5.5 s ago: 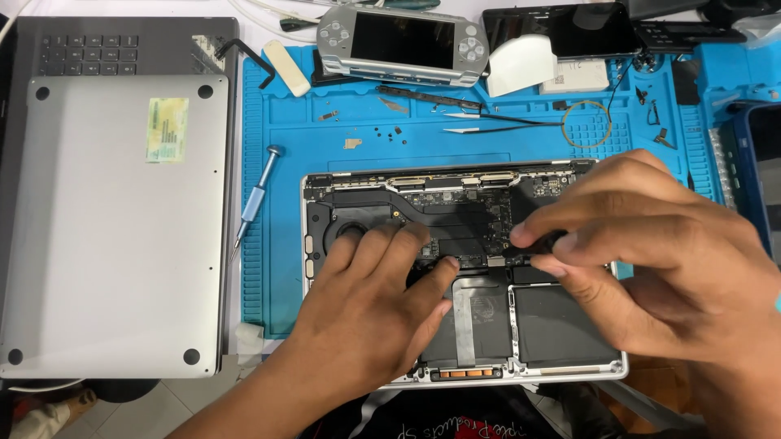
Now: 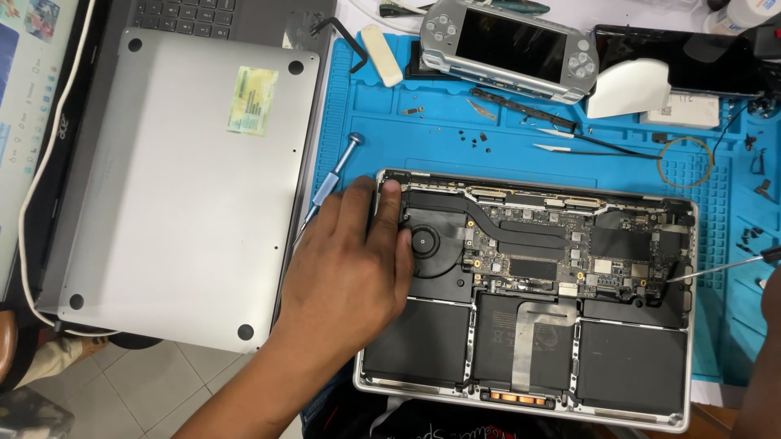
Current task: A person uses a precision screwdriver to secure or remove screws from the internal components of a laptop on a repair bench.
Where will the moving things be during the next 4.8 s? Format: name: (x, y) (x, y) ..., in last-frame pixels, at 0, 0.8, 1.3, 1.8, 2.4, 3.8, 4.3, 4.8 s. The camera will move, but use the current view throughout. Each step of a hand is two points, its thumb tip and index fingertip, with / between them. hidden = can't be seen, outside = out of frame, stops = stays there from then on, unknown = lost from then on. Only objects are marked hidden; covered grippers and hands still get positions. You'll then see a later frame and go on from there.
black precision screwdriver: hidden hidden (638, 145) (517, 87) (518, 116) (501, 197) (501, 203) (503, 204)
left hand: (407, 231)/(393, 182) (407, 231)/(395, 181) (405, 233)/(395, 184) (400, 231)/(390, 184) (385, 220)/(379, 205) (407, 234)/(395, 222) (411, 237)/(393, 222) (405, 235)/(392, 224)

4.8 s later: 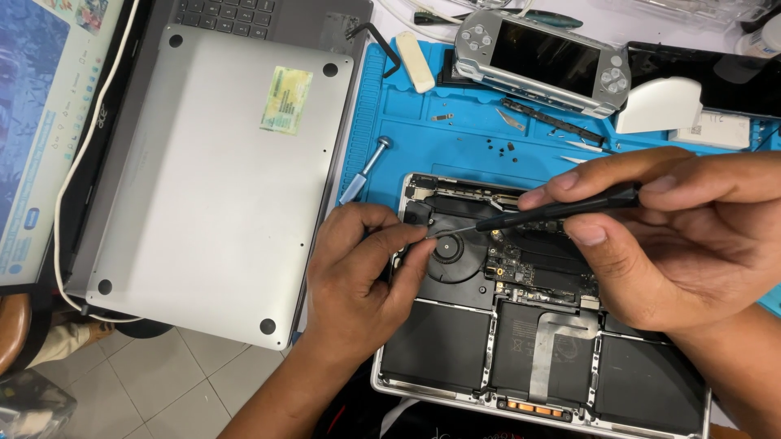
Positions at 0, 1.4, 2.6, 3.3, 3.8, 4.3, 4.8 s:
black precision screwdriver: (537, 215) (478, 154) (462, 158) (460, 159) (459, 159) (455, 160) (443, 163)
left hand: (432, 240)/(420, 228) (439, 238)/(420, 195) stops
right hand: (584, 219)/(656, 197) (494, 159)/(541, 119) (482, 162)/(503, 123) (479, 160)/(505, 122) (478, 157)/(504, 119) (476, 162)/(494, 123) (463, 163)/(472, 130)

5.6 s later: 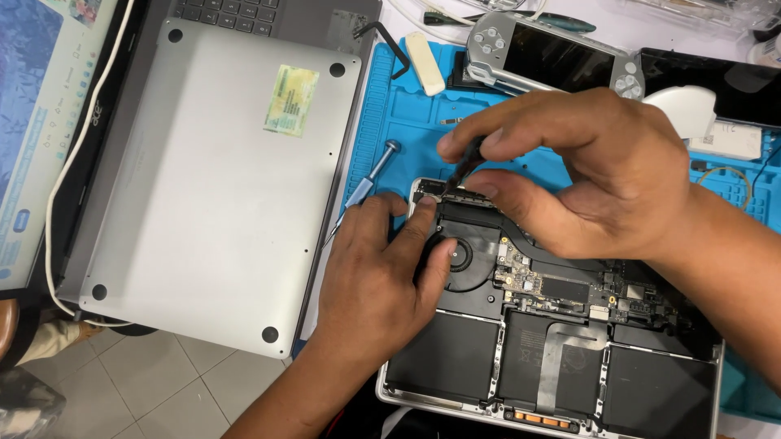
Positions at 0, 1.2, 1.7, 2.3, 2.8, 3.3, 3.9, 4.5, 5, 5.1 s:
black precision screwdriver: (463, 168) (450, 170) (450, 167) (451, 169) (458, 160) (454, 164) (539, 88) (507, 179) stops
left hand: (450, 243)/(430, 197) (445, 242)/(408, 186) (448, 242)/(427, 198) (447, 238)/(428, 200) (447, 238)/(428, 197) (445, 239)/(427, 200) (420, 235)/(412, 214) (429, 237)/(419, 221) stops
right hand: (478, 187)/(496, 145) (452, 161)/(470, 139) (461, 157)/(468, 138) (455, 160)/(474, 152) (468, 153)/(482, 132) (460, 163)/(481, 127) (556, 82)/(624, 43) (531, 168)/(616, 129) (524, 181)/(608, 140) (523, 183)/(601, 139)

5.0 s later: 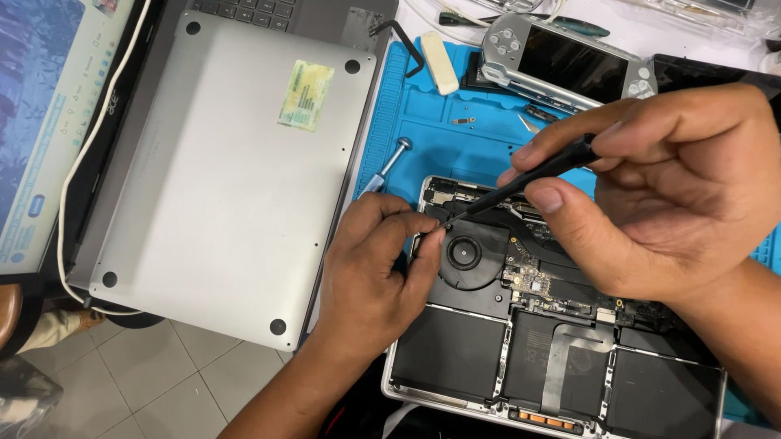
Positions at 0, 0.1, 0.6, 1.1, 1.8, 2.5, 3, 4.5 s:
black precision screwdriver: (521, 183) (522, 183) (517, 193) (501, 172) (473, 170) (436, 159) (440, 154) (433, 161)
left hand: (437, 236)/(431, 223) (438, 236)/(432, 223) (439, 235)/(430, 223) (445, 240)/(421, 206) (449, 240)/(430, 197) stops
right hand: (539, 180)/(626, 141) (537, 182)/(619, 140) (538, 204)/(610, 154) (525, 179)/(583, 135) (493, 176)/(521, 138) (447, 157)/(450, 111) (428, 170)/(445, 139) (423, 171)/(446, 155)

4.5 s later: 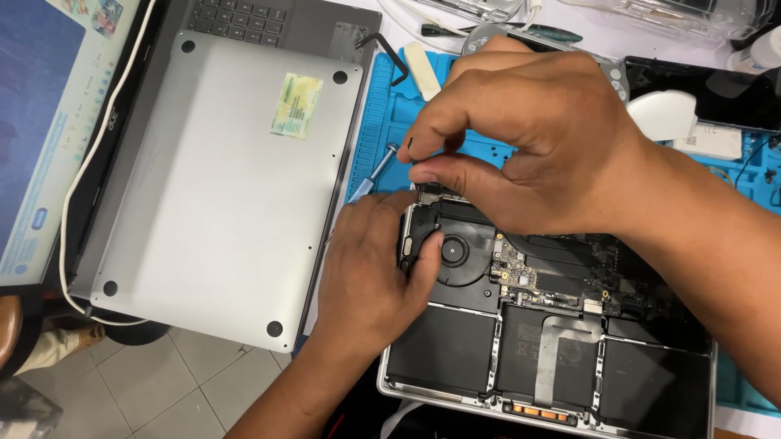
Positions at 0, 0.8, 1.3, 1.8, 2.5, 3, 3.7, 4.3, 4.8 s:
black precision screwdriver: (412, 159) (434, 172) hidden hidden outside outside outside outside outside
left hand: (439, 236)/(413, 197) (441, 240)/(414, 199) (445, 241)/(436, 202) (446, 238)/(442, 199) (494, 178)/(485, 185) (494, 162)/(500, 174) (584, 304)/(563, 306) (602, 333)/(600, 333) (615, 341)/(621, 336)
right hand: (404, 169)/(423, 153) (427, 158)/(446, 148) outside/(746, 86) outside outside outside outside outside outside

